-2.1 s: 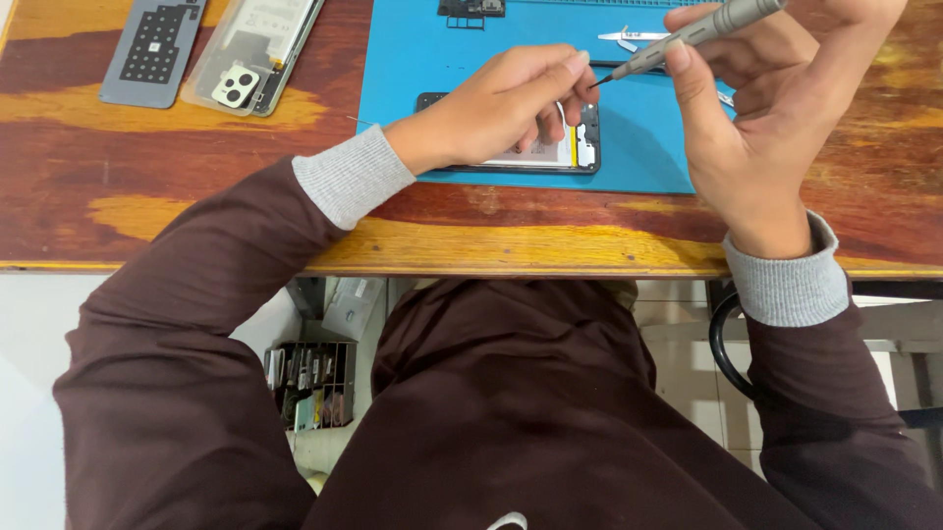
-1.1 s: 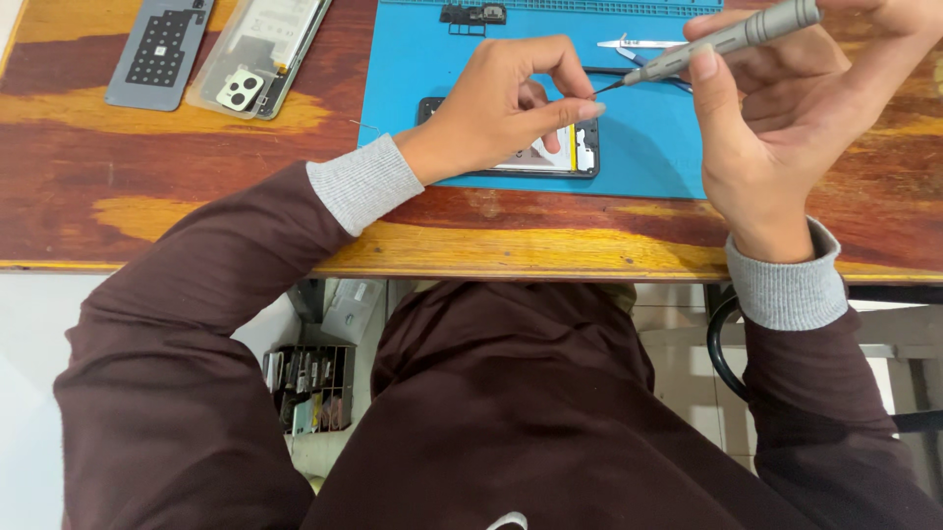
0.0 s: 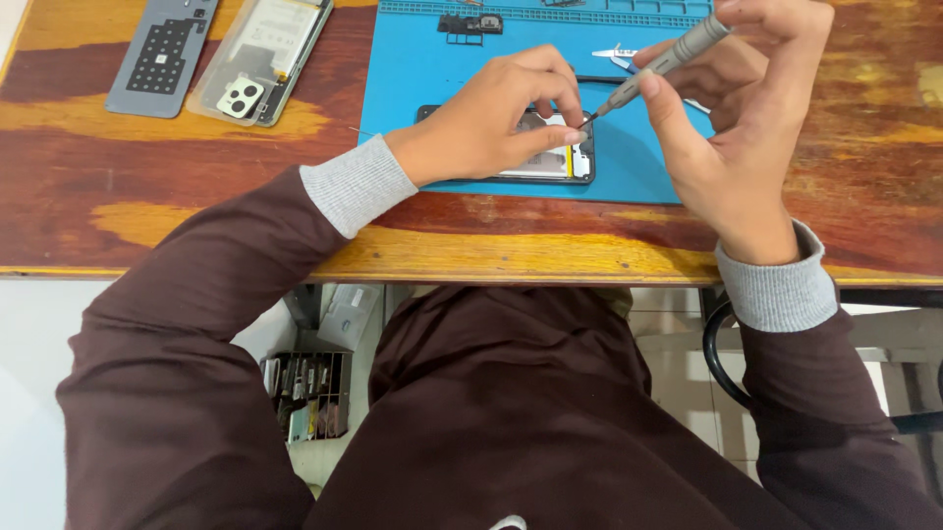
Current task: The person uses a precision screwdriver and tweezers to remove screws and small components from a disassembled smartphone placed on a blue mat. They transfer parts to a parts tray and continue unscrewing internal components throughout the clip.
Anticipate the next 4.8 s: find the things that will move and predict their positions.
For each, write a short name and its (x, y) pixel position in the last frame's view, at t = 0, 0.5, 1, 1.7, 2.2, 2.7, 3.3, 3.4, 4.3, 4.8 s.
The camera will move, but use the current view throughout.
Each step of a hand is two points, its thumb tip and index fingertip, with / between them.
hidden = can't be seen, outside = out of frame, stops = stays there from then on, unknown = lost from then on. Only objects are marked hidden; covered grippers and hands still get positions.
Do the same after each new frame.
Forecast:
grey precision screwdriver: (656, 71) (692, 64) (680, 75) (683, 72) (682, 73) (682, 74) (633, 79) (627, 82) (582, 78) (589, 74)
left hand: (577, 140)/(569, 130) (583, 142)/(571, 127) (584, 139)/(572, 124) (586, 136)/(572, 122) (587, 139)/(574, 124) (586, 138)/(573, 124) (571, 97)/(571, 132) (571, 99)/(571, 134) (568, 87)/(570, 139) (545, 46)/(576, 84)
right hand: (655, 78)/(731, 33) (686, 80)/(789, 36) (676, 80)/(774, 42) (680, 83)/(779, 38) (680, 83)/(775, 40) (676, 77)/(771, 39) (633, 84)/(693, 40) (628, 86)/(683, 41) (594, 90)/(602, 18) (598, 96)/(612, 26)

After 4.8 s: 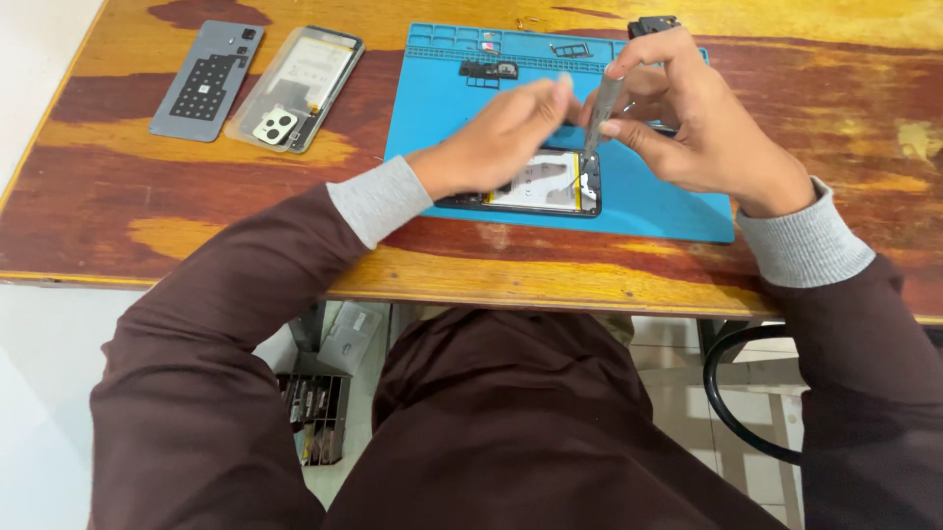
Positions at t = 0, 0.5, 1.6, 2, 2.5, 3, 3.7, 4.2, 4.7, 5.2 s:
grey precision screwdriver: (601, 112) (597, 117) (604, 119) (601, 126) (605, 124) (600, 117) (662, 53) (651, 60) stops
left hand: (562, 86)/(587, 120) (510, 85)/(502, 84) (521, 144)/(521, 137) (518, 140)/(524, 125) (532, 145)/(526, 136) (543, 110)/(527, 101) (555, 65)/(546, 103) (557, 70)/(548, 107) stops
right hand: (608, 131)/(623, 71) (604, 149)/(612, 83) (634, 149)/(632, 93) (633, 150)/(628, 106) (638, 141)/(633, 105) (627, 140)/(622, 89) (656, 66)/(744, 39) (643, 69)/(726, 48) (640, 69)/(723, 42) (640, 65)/(724, 39)

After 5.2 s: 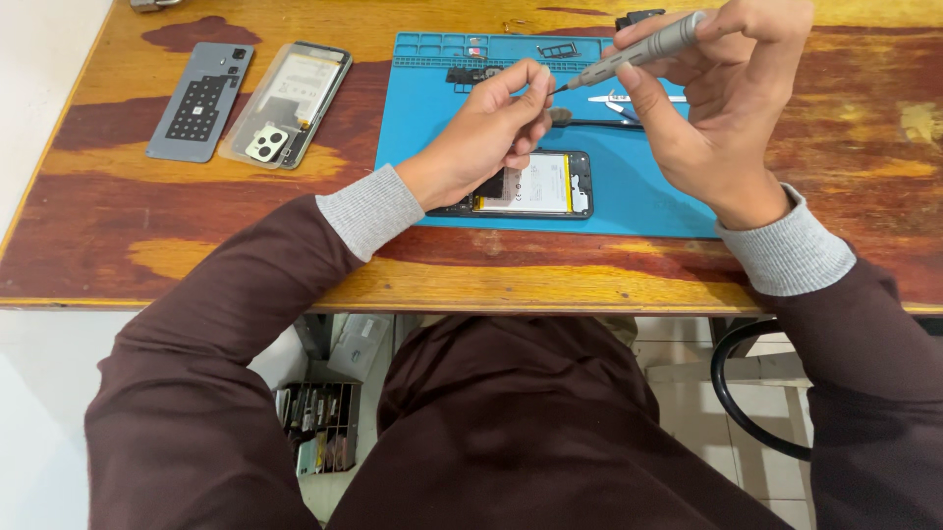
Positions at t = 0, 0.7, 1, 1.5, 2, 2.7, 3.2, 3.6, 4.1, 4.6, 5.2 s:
grey precision screwdriver: (634, 56) (646, 41) (643, 47) (633, 50) (630, 49) (607, 89) (591, 125) (588, 132) (597, 140) (593, 142) (595, 151)
left hand: (545, 77)/(541, 110) (554, 85)/(547, 114) (548, 75)/(542, 115) (546, 74)/(546, 111) (549, 73)/(548, 112) (578, 139)/(576, 176) (582, 146)/(572, 200) (583, 148)/(560, 193) (549, 86)/(566, 119) (520, 133)/(523, 118) (527, 137)/(521, 131)
right hand: (626, 63)/(706, 34) (635, 51)/outside (637, 53)/(719, 14) (631, 59)/(710, 22) (629, 56)/(706, 18) (601, 98)/(631, 39) (589, 139)/(611, 74) (592, 145)/(608, 79) (601, 159)/(618, 99) (615, 177)/(617, 115) (632, 186)/(627, 125)

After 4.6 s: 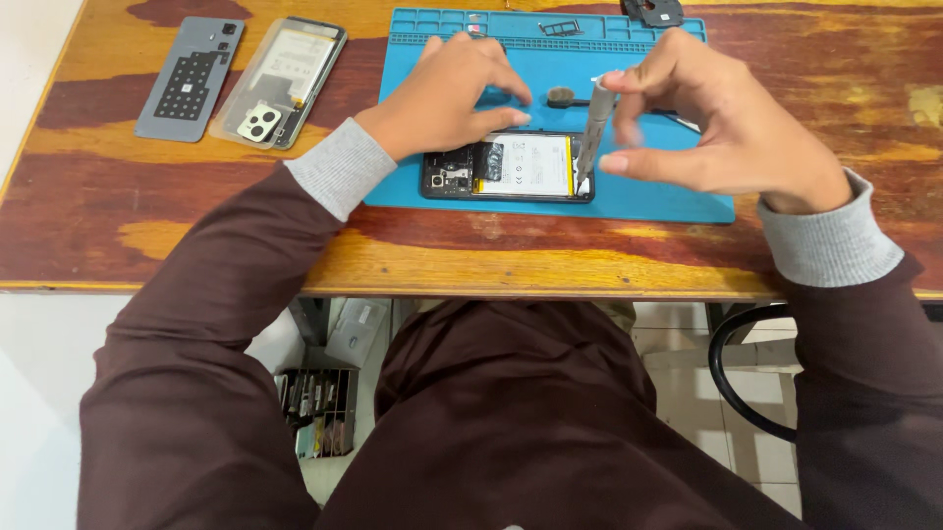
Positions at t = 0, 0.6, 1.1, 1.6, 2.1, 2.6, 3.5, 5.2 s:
grey precision screwdriver: (594, 130) (596, 139) (598, 138) (591, 143) (597, 144) (615, 91) (650, 60) (616, 97)
left hand: (518, 120)/(520, 105) (525, 125)/(519, 118) (472, 79)/(476, 56) (492, 172)/(500, 87) (500, 222)/(518, 120) (501, 235)/(512, 144) (552, 119)/(537, 108) (504, 68)/(502, 56)
right hand: (616, 167)/(620, 101) (633, 175)/(630, 112) (630, 172)/(631, 114) (627, 181)/(616, 116) (627, 173)/(627, 117) (616, 102)/(640, 41) (650, 45)/(660, 22) (593, 137)/(612, 92)

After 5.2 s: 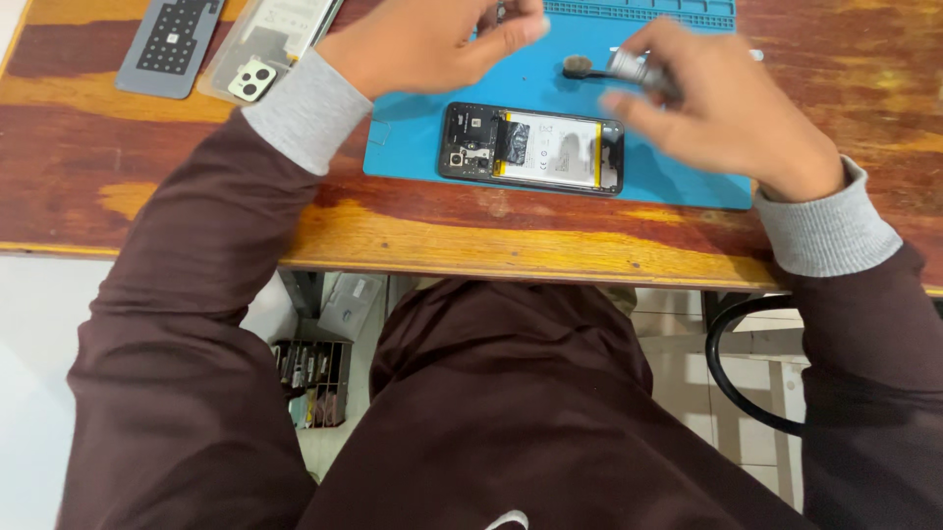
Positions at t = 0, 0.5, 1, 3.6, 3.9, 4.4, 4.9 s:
grey precision screwdriver: (642, 74) hidden hidden hidden hidden (566, 32) (565, 47)
left hand: (526, 34)/(523, 22) outside/(492, 21) outside/(505, 16) (539, 16)/(542, 30) (544, 31)/(526, 42) (520, 108)/(508, 94) (525, 32)/(495, 107)

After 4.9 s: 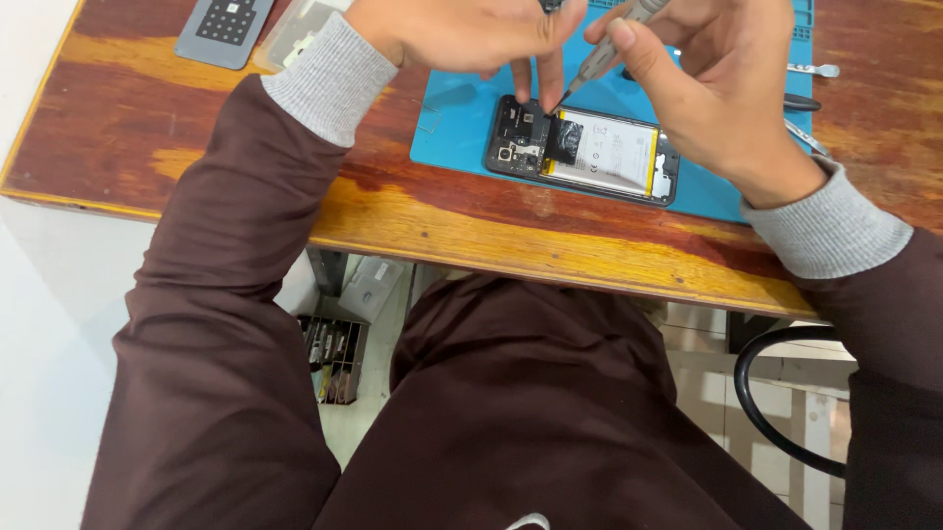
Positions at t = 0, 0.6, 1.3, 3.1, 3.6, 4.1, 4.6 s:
grey precision screwdriver: (614, 44) (609, 42) (588, 43) (570, 69) (559, 63) (562, 74) (569, 71)
left hand: (573, 27)/(535, 103) outside/(551, 78) outside/(529, 80) unknown
right hand: (627, 36)/(637, 5) (615, 35)/(625, 10) (592, 52)/outside (664, 45)/(581, 23) (612, 60)/(568, 20) (593, 55)/(571, 21) (596, 50)/(580, 12)

